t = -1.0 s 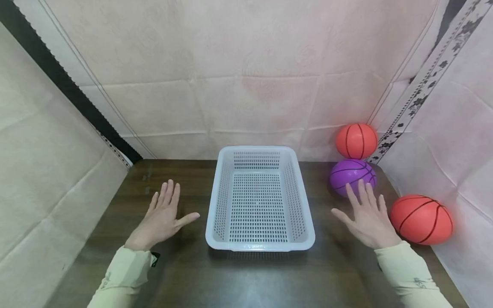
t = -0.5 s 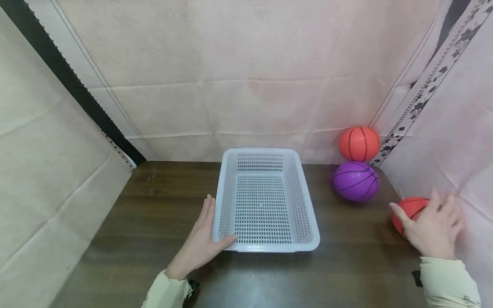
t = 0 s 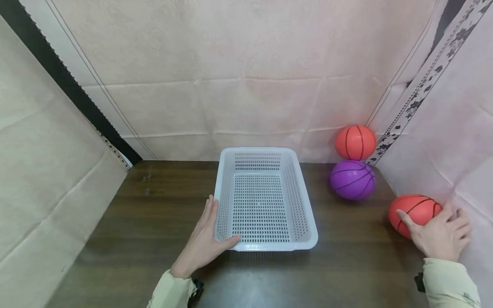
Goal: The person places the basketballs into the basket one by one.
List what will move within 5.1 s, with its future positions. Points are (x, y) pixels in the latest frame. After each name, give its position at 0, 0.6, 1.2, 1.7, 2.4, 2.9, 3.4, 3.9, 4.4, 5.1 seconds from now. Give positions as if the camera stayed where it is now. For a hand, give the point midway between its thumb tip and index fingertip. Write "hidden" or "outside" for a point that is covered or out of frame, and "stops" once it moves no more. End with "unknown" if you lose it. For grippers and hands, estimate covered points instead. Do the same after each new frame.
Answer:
red mini basketball: (418, 217) (413, 213) (340, 185) (283, 199) (276, 212) (256, 188) stops
right hand: (421, 209) (412, 206) (341, 184) (281, 200) (268, 211) (292, 192) (349, 171) (355, 174) (355, 177) (355, 182)

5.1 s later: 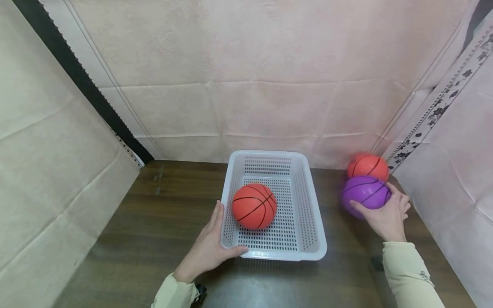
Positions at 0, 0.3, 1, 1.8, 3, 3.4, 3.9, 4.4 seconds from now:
purple mini basketball: (366, 197) (368, 195) (336, 197) (287, 207) (288, 224) stops
red mini basketball: (367, 169) (367, 169) (367, 169) (367, 169) hidden (456, 280) (435, 269) (383, 208)
right hand: (369, 191) (373, 191) (339, 197) (292, 212) unknown

